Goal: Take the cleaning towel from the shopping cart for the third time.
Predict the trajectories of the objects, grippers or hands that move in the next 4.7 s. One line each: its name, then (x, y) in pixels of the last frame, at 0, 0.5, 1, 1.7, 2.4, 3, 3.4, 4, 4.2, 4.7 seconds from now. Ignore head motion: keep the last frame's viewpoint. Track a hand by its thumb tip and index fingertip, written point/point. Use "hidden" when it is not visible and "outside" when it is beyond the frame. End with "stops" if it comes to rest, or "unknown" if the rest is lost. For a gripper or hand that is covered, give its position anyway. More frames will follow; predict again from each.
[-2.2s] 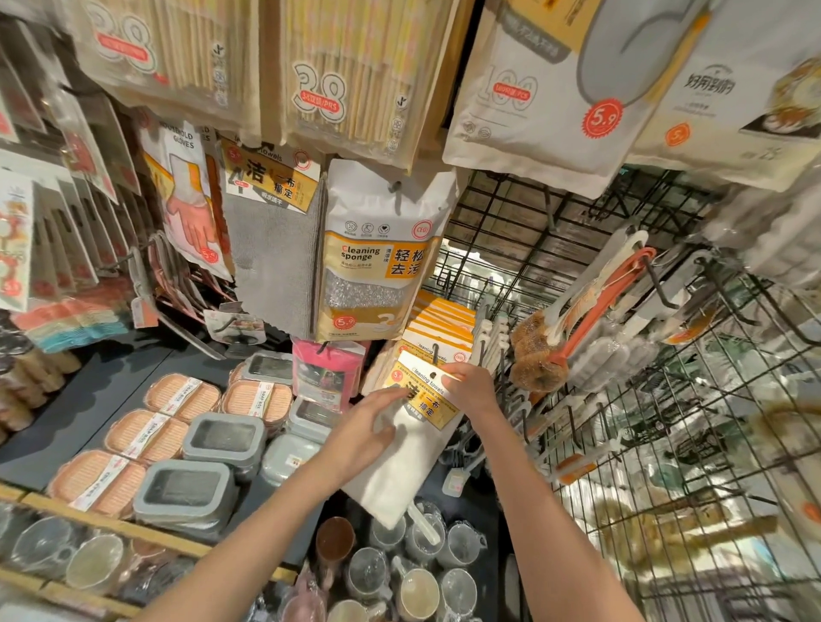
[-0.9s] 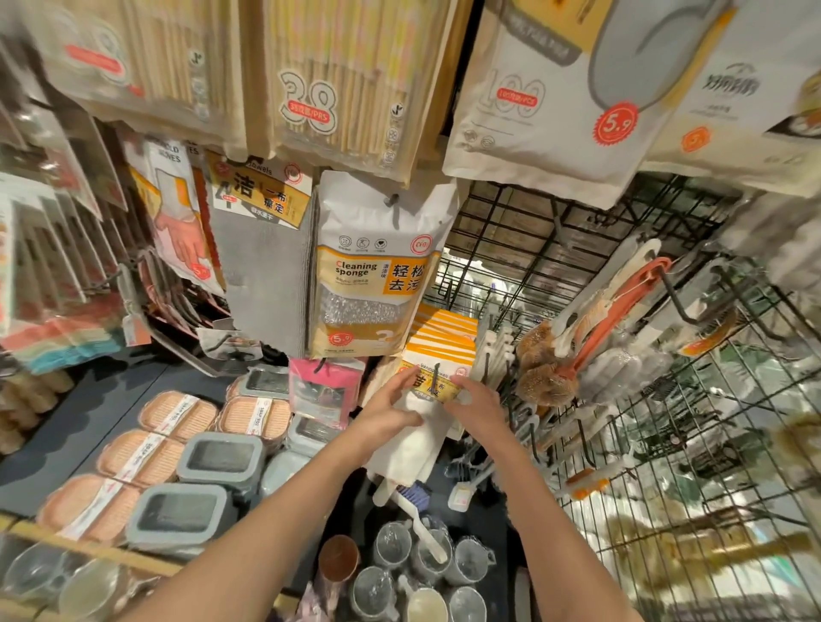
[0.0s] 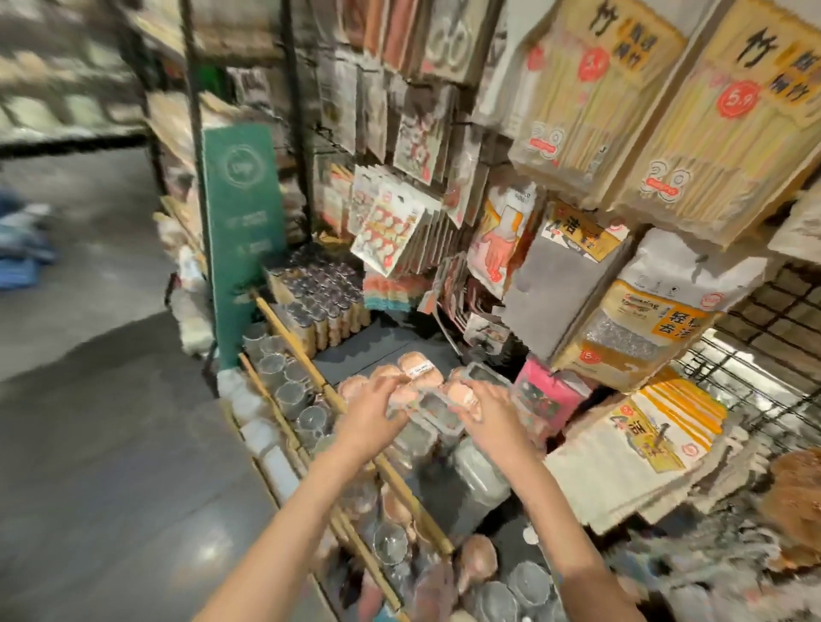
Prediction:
left hand: (403, 408)/(409, 376) (79, 418)/(73, 375) outside outside outside outside outside outside outside outside
right hand: (454, 404)/(460, 379) (141, 382)/(154, 341) outside outside outside outside outside outside outside outside

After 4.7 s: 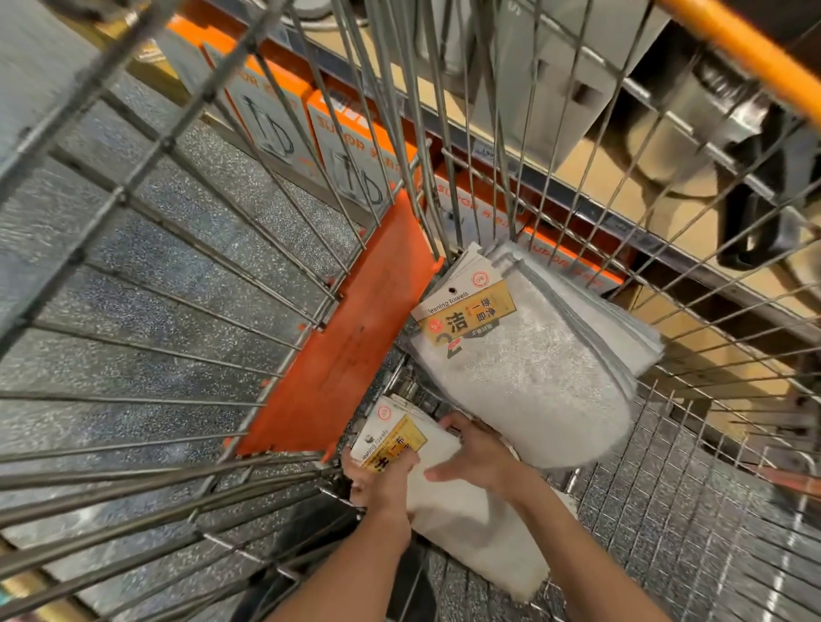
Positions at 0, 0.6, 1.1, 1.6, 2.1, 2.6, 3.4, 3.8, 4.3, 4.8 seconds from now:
white cleaning towel pack: (459, 503) (498, 523) (556, 404) (552, 402) (551, 403) (551, 403) (599, 490) hidden hidden hidden
silvery cleaning cloth pack: (529, 365) (529, 365) (529, 365) (529, 365) (618, 315) (615, 319) (712, 354) hidden hidden hidden
left hand: (414, 455)/(352, 449) (423, 424)/(344, 415) (527, 315)/(471, 331) (491, 337)/(445, 355) (500, 344)/(450, 347) (504, 341)/(447, 347) (547, 400)/(485, 368) unknown
right hand: (423, 477)/(436, 429) (445, 488)/(464, 416) (546, 356)/(555, 311) (523, 346)/(534, 310) (522, 347)/(530, 317) (516, 352)/(539, 304) (576, 425)/(616, 290) unknown

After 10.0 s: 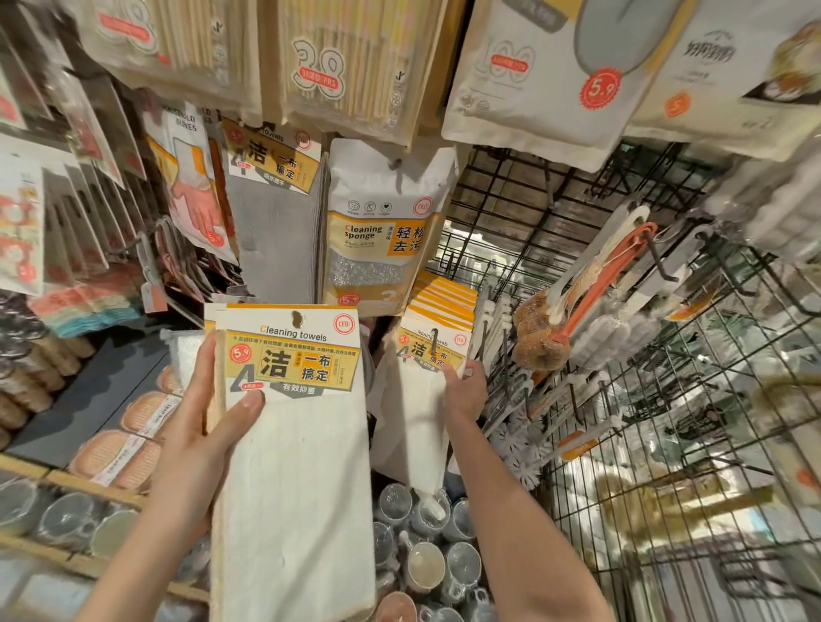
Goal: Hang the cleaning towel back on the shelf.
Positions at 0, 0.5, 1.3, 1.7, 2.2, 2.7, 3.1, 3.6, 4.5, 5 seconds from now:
white cleaning towel pack: (295, 464) (316, 485) (360, 524) (388, 486) (418, 458) (413, 439) (413, 419) (414, 406) (434, 414) hidden
white cleaning towel pack: hidden hidden (246, 530) (271, 515) (279, 491) (265, 480) (272, 470) (282, 482) (316, 535) (333, 522)
left hand: (262, 393)/(219, 324) (293, 401)/(233, 332) (291, 441)/(227, 365) (266, 414)/(215, 351) (249, 403)/(198, 339) (234, 401)/(176, 335) (238, 395)/(189, 332) (250, 398)/(204, 337) (283, 445)/(225, 376) (253, 429)/(219, 373)
right hand: (449, 363)/(461, 366) (439, 362)/(448, 353) (388, 417)/(417, 371) (418, 397)/(439, 358) (440, 406)/(463, 375) (440, 392)/(461, 371) (443, 375)/(461, 358) (458, 372)/(479, 363) (330, 440)/(351, 402) (369, 420)/(385, 381)

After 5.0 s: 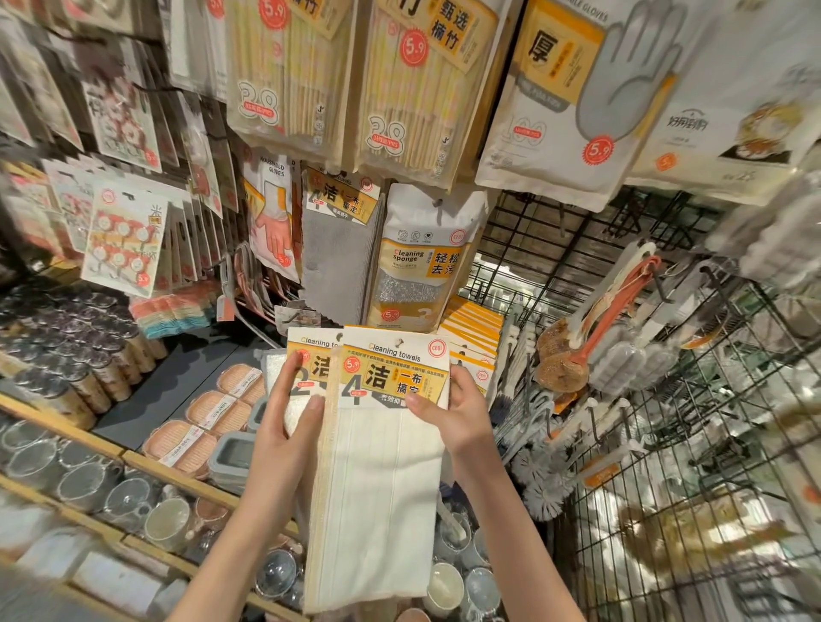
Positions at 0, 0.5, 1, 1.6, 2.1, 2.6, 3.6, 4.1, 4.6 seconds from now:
white cleaning towel pack: (378, 468) (418, 473) (438, 447) (439, 428) (443, 412) (452, 426) stops
silvery cleaning cloth pack: hidden (333, 438) (331, 422) (329, 401) (324, 391) (352, 393) (434, 383) (464, 365) (515, 341)
left hand: (322, 393)/(302, 347) (322, 396)/(304, 348) (305, 384)/(287, 336) (299, 373)/(281, 325) (293, 366)/(276, 315) (330, 359)/(308, 303) (416, 316)/(359, 241) (426, 300)/(418, 265) (395, 290)/(403, 258)
right hand: (407, 400)/(422, 369) (453, 420)/(472, 396) (464, 405)/(489, 383) (460, 394)/(476, 397) (466, 390)/(482, 397) (453, 321)/(448, 318) (489, 293)/(507, 285) (537, 281)/(555, 269) (585, 281)/(596, 273)

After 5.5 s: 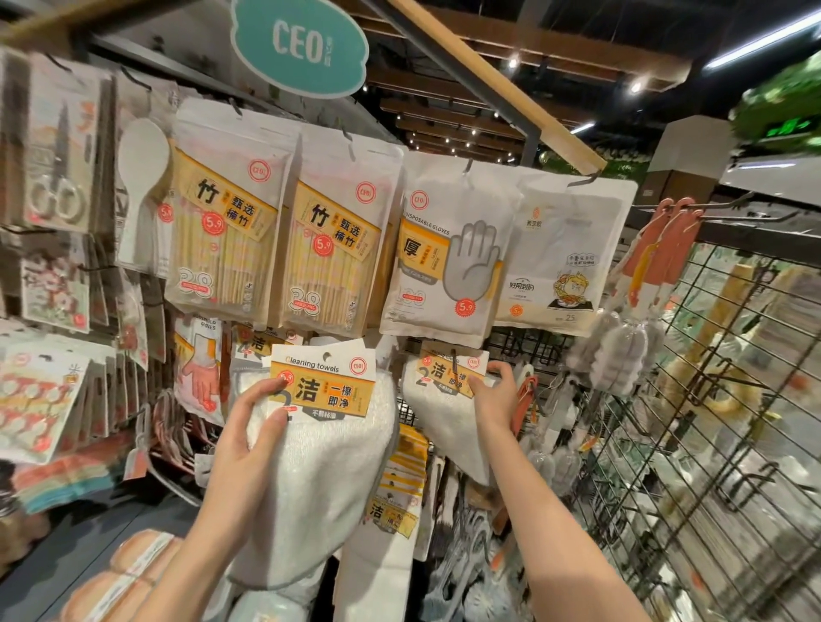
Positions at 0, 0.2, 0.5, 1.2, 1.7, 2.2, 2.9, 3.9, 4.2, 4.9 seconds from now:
silvery cleaning cloth pack: (452, 410) (451, 423) (435, 404) (475, 414) (475, 414) hidden hidden hidden hidden hidden
silvery cleaning cloth pack: (314, 462) (320, 457) (325, 477) (343, 504) (357, 499) (401, 482) (436, 441) (438, 415) (438, 415) hidden
silvery cleaning cloth pack: hidden hidden hidden hidden hidden (309, 469) (309, 442) (348, 444) (380, 463) (441, 443)
left hand: (286, 409)/(291, 380) (286, 408)/(289, 376) (294, 414)/(284, 373) (313, 428)/(256, 373) (324, 437)/(304, 388) (303, 422)/(279, 371) (272, 408)/(253, 364) (322, 404)/(307, 363) (353, 414)/(344, 373) (422, 414)/(436, 380)
right hand: (470, 377)/(481, 368) (472, 373)/(487, 367) (440, 377)/(453, 368) (375, 415)/(409, 386) (398, 409)/(431, 384) (450, 415)/(472, 392) (473, 397)/(486, 378) (433, 378)/(443, 361) (411, 410)/(433, 363) (469, 407)/(474, 369)

